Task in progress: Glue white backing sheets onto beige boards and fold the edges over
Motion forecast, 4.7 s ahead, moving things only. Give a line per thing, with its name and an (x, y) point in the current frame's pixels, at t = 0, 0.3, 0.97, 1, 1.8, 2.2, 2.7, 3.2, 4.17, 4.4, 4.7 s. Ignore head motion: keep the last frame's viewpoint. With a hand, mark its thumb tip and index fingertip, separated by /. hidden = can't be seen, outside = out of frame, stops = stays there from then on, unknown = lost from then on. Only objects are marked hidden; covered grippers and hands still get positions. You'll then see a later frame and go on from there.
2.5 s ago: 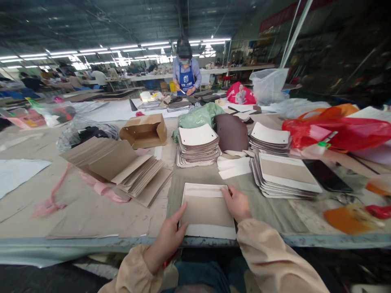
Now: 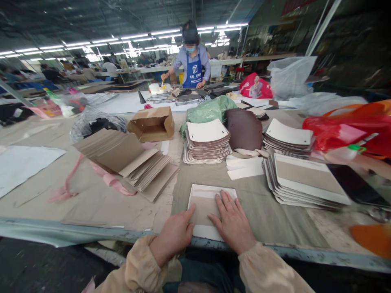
left hand: (191, 224)/(194, 205) (192, 224)/(194, 205) (191, 225)/(195, 205) (192, 225)/(195, 206) (192, 225)/(196, 206) (193, 225)/(196, 206) (193, 224)/(196, 206) (191, 223)/(195, 207) (215, 219)/(208, 194) stops

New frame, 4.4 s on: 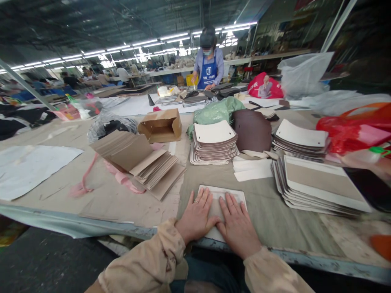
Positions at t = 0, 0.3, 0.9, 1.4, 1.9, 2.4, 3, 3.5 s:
white and brown panel with beige board glued on: (221, 213) (219, 213) (219, 213) (219, 213) (220, 213) (223, 214) (224, 214) (237, 233)
left hand: (218, 220)/(213, 196) (219, 219)/(213, 196) (211, 214)/(212, 196) (216, 217)/(213, 196) unknown
right hand: (219, 220)/(220, 200) (224, 217)/(224, 199) (208, 208)/(216, 191) (219, 210)/(232, 193) (219, 211)/(232, 194) (248, 210)/(254, 199) (263, 227)/(261, 221) (283, 240)/(278, 237)

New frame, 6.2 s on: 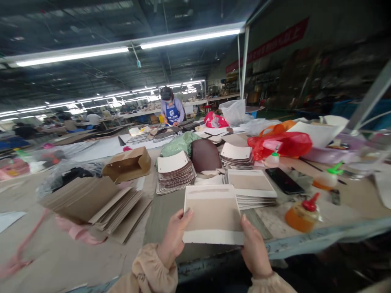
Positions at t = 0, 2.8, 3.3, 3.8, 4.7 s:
white and brown panel with beige board glued on: (213, 214) (248, 183) stops
beige cardboard sheet: hidden (82, 199) (169, 216) (181, 235) (181, 227)
amber glue bottle with red nozzle: (302, 216) hidden hidden (255, 220) (210, 229)
left hand: (194, 210)/(195, 209) (85, 201)/(88, 206) (153, 213)/(154, 220) (181, 256)/(185, 271) (181, 254)/(174, 241)

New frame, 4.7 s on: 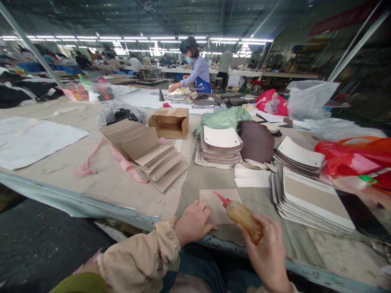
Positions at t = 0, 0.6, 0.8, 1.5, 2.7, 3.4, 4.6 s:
amber glue bottle with red nozzle: (244, 219) (230, 211) (227, 210) (259, 219) (238, 220) (244, 230) (303, 261)
left hand: (217, 229)/(210, 214) (207, 222)/(211, 217) (206, 221)/(211, 217) (205, 221)/(210, 216) (202, 219)/(204, 222) stops
right hand: (245, 227)/(253, 216) (235, 221)/(235, 209) (234, 220)/(231, 208) (262, 228)/(263, 218) (240, 227)/(246, 218) (247, 236)/(254, 225) (305, 267)/(309, 256)

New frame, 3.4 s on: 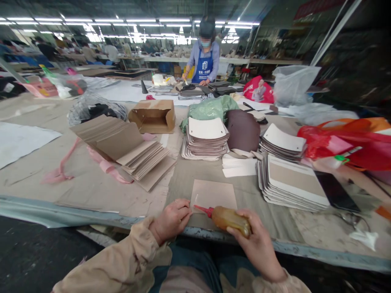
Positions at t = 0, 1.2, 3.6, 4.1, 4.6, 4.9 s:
beige cardboard sheet: (213, 199) (215, 198) (198, 193) (158, 196) (144, 192) (130, 188)
amber glue bottle with red nozzle: (230, 221) (283, 242) (349, 235) stops
white backing panel with brown underside: (207, 128) (207, 128) (207, 128) (207, 128) (205, 125) (233, 178)
left hand: (190, 213)/(193, 216) (190, 213)/(193, 215) (180, 217)/(200, 177) (142, 218)/(151, 186) unknown
right hand: (234, 225)/(240, 214) (286, 248)/(290, 237) unknown

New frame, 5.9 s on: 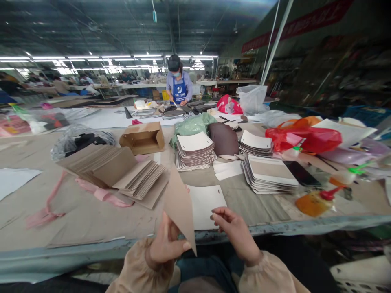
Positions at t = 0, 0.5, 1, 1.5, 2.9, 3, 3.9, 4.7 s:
beige cardboard sheet: (180, 208) (200, 211) (221, 201) (208, 203) (204, 200) stops
left hand: (192, 241)/(188, 202) (218, 250)/(220, 231) (181, 202)/(183, 211) (186, 204)/(185, 212) (185, 206)/(183, 212) stops
right hand: (213, 214)/(212, 214) (219, 222)/(219, 221) (244, 197)/(244, 194) (227, 197)/(227, 195) (222, 195)/(221, 194) (221, 195)/(221, 195) stops

